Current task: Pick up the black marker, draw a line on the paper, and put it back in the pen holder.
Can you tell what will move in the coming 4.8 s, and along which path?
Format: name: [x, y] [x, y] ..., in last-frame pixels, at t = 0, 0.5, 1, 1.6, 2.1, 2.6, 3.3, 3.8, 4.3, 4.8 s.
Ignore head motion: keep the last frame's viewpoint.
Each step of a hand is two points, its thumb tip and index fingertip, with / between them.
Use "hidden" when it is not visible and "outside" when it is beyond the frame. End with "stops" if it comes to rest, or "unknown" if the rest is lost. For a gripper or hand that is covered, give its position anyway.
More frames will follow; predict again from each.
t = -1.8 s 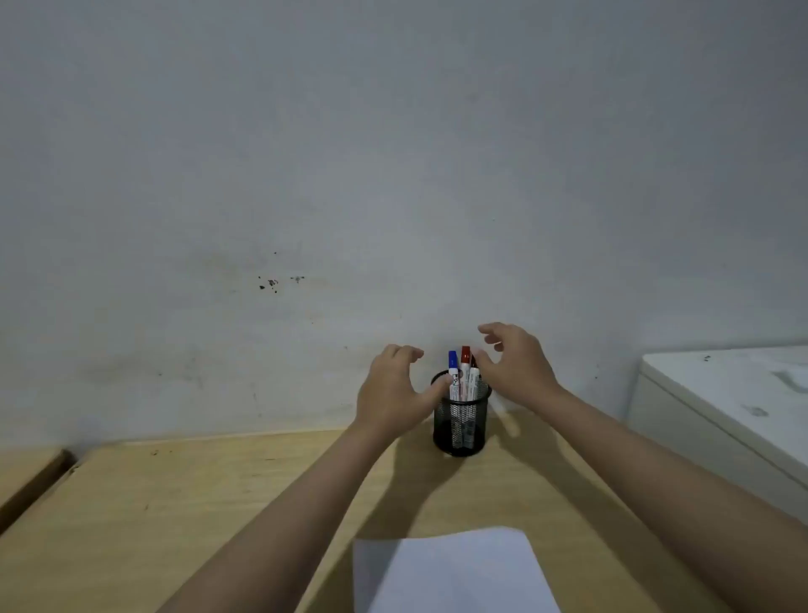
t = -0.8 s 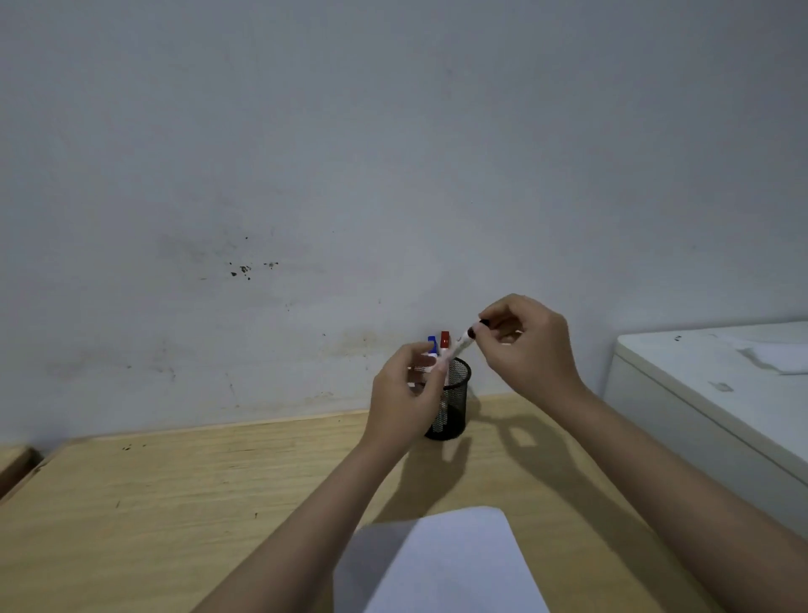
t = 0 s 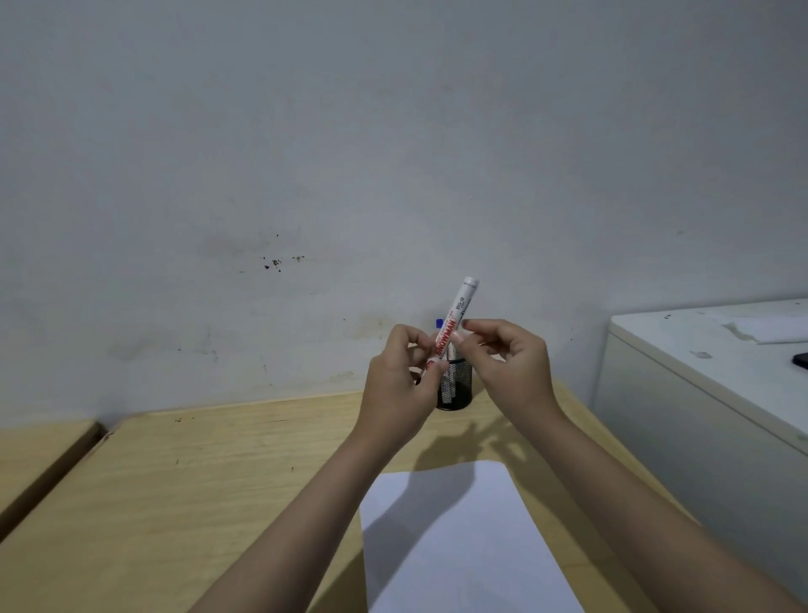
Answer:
black marker with white barrel: [447, 329] [458, 352] [463, 368] [487, 374] [465, 411] [410, 445] [404, 457] [400, 457] [406, 455] [440, 440]
black marker cap: [440, 375] [417, 398] [418, 410] [373, 423] [379, 441] stops
left hand: [442, 361]/[430, 350] [435, 399]/[430, 389] [431, 414]/[436, 397] [371, 430]/[380, 413] [370, 448]/[375, 419] [373, 506]/[360, 483] [370, 515]/[358, 482] [370, 515]/[356, 482] [371, 514]/[357, 481] [372, 446]/[368, 433]
right hand: [455, 335]/[460, 326] [450, 354]/[448, 354] [442, 377]/[437, 382] [463, 385]/[460, 391] [425, 414]/[436, 414] [369, 448]/[387, 454] [369, 461]/[387, 466] [364, 462]/[381, 468] [369, 458]/[386, 465] [410, 419]/[419, 433]

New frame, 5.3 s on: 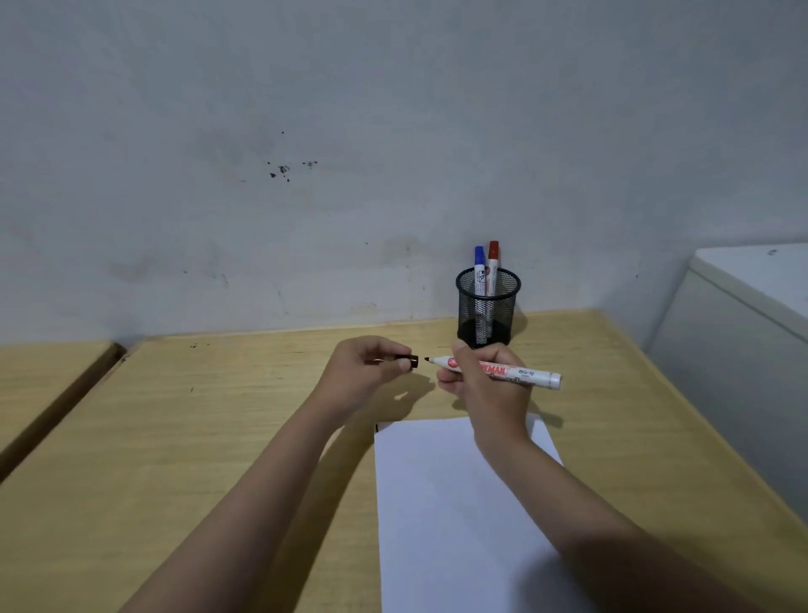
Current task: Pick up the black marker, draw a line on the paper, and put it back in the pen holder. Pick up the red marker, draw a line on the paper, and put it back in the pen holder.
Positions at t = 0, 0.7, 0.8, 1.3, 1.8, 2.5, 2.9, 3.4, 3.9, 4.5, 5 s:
black marker with white barrel: [494, 370] [509, 351] [514, 345] [452, 326] [539, 205] [490, 295] stops
red marker with white barrel: [491, 287] [491, 287] [491, 287] [491, 287] [491, 287] [491, 287] [493, 291] [478, 263] [490, 288] [501, 293] [558, 274]
black marker cap: [407, 361] [428, 357] [431, 353] [407, 304] [559, 161] [491, 255] stops
red marker cap: [494, 250] [494, 250] [494, 250] [494, 250] [494, 250] [494, 250] [505, 264] [527, 290] [492, 311] [444, 340] [409, 348]
left hand: [408, 366]/[409, 357] [425, 363]/[430, 349] [429, 359]/[431, 346] [422, 304]/[418, 297] [484, 269]/[457, 251] [493, 284]/[468, 275] [493, 285]/[464, 277] [491, 267]/[492, 257] [486, 312]/[478, 304] [459, 346]/[464, 333] [412, 351]/[418, 342]
right hand: [456, 342]/[467, 360] [450, 326]/[472, 349] [452, 322]/[476, 345] [437, 339]/[454, 311] [536, 192]/[565, 151] [493, 263]/[502, 236] [491, 254]/[498, 250] [526, 298]/[538, 298] [491, 283]/[491, 285] [466, 307]/[465, 314] [522, 275]/[514, 290]

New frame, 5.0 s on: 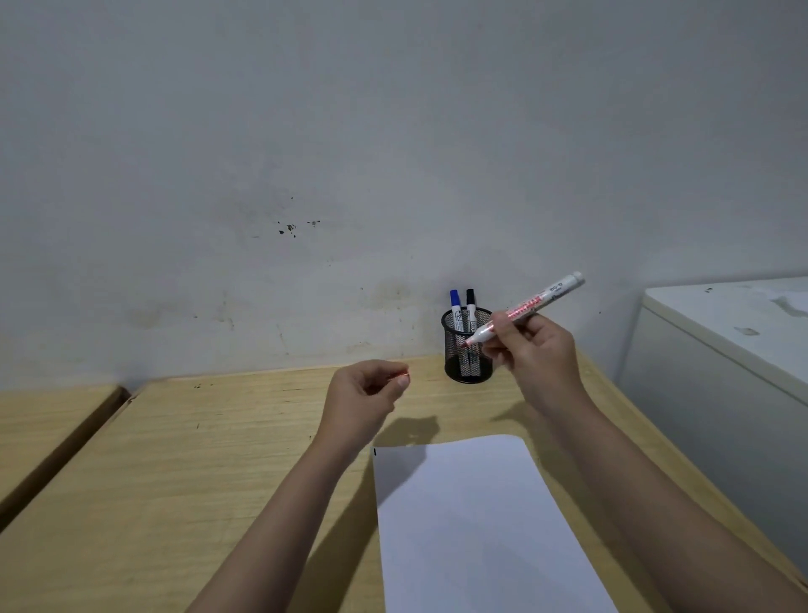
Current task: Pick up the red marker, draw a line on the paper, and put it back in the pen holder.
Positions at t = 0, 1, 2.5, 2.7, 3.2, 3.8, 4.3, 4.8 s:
red marker with white barrel: [523, 310] [458, 397] [418, 430] [418, 429] [444, 418] [463, 403] [478, 389] [488, 367]
red marker cap: [403, 375] [387, 415] [387, 415] [387, 415] [387, 415] [390, 398] [416, 390] [422, 368]
left hand: [405, 378]/[410, 370] [390, 456]/[377, 435] [390, 477]/[374, 454] [389, 478]/[373, 454] [387, 450]/[368, 429] [389, 399]/[390, 387] [414, 393]/[414, 381] [421, 371]/[417, 362]
right hand: [494, 311]/[488, 323] [424, 403]/[431, 402] [389, 436]/[403, 440] [389, 437]/[403, 441] [414, 403]/[426, 417] [433, 384]/[444, 398] [440, 367]/[452, 385] [440, 342]/[456, 359]

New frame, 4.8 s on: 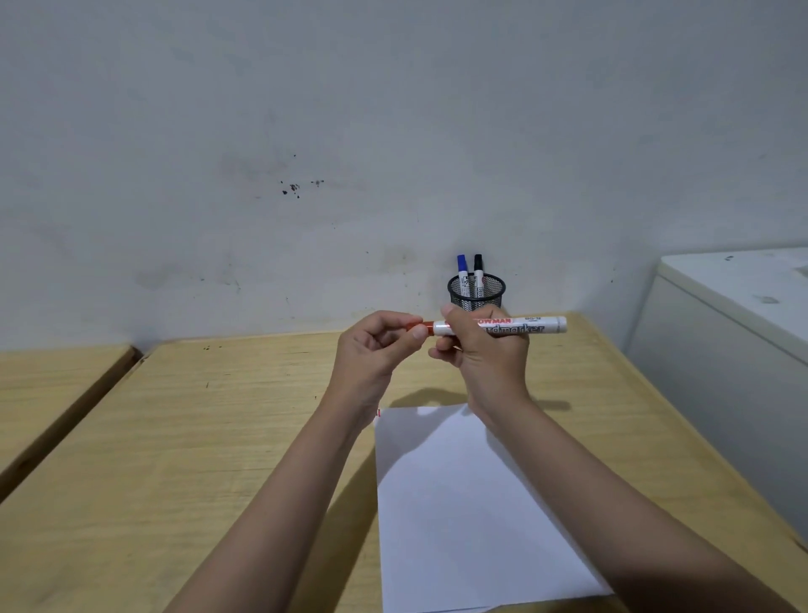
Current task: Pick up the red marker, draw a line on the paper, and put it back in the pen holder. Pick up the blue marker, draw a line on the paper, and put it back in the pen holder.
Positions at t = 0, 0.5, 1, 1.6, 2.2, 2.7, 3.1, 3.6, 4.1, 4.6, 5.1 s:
red marker with white barrel: [492, 326] [462, 303] [507, 222] [485, 292] stops
blue marker with white barrel: [465, 292] [465, 292] [465, 292] [465, 292] [473, 275] [451, 272] [457, 287] [465, 329] [483, 334] [487, 336] [473, 372]
red marker cap: [425, 329] [438, 284] [522, 186] [484, 260] stops
blue marker cap: [461, 263] [461, 263] [461, 263] [461, 263] [480, 240] [483, 315] [460, 342] [430, 378] [427, 394] [378, 385] [376, 390]
left hand: [425, 332]/[421, 323] [449, 287]/[441, 272] [470, 277]/[446, 262] [476, 288]/[460, 281] [477, 286]/[455, 278] [464, 294]/[460, 287] [452, 328]/[453, 318] [440, 385]/[432, 377] [417, 398]/[425, 394] [372, 388]/[383, 380] [371, 386]/[365, 369]
right hand: [444, 303]/[460, 320] [454, 313]/[461, 294] [511, 209]/[524, 177] [477, 269]/[476, 243] [481, 245]/[474, 234] [484, 325]/[491, 322] [465, 303]/[466, 302] [452, 343]/[449, 344] [455, 351]/[450, 350] [461, 353]/[458, 355] [429, 382]/[440, 379]

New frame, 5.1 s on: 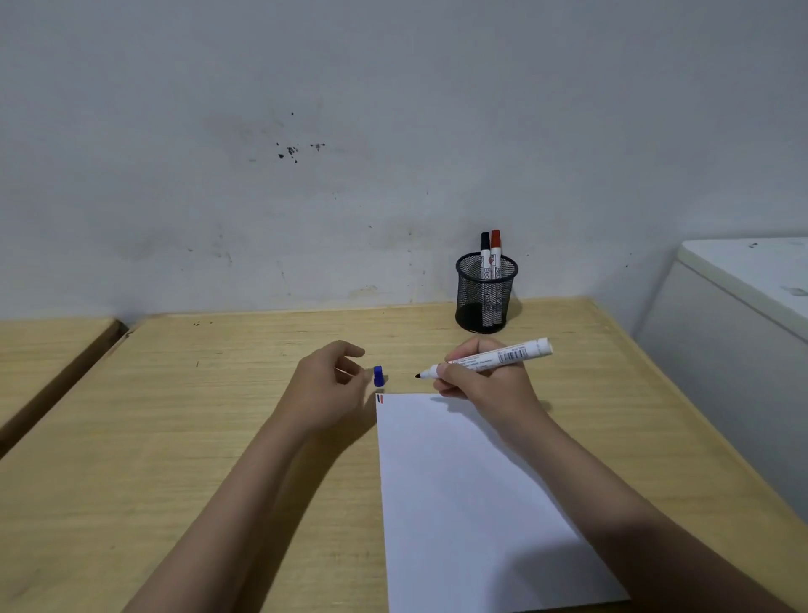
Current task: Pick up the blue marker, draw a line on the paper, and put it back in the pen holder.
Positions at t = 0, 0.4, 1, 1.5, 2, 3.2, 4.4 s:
blue marker with white barrel: [485, 360] [441, 371] [435, 381] [432, 383] [439, 380] [475, 368] [448, 310]
blue marker cap: [379, 375] [379, 375] [379, 375] [379, 375] [379, 375] [391, 355] [410, 296]
left hand: [372, 372]/[367, 353] [396, 435]/[382, 401] [389, 422]/[379, 405] [388, 421]/[380, 402] [387, 420]/[379, 400] [383, 352]/[385, 342] [411, 289]/[404, 282]
right hand: [437, 370]/[449, 368] [400, 370]/[416, 376] [395, 380]/[416, 387] [395, 384]/[413, 388] [401, 377]/[420, 384] [436, 345]/[454, 362] [427, 297]/[450, 283]

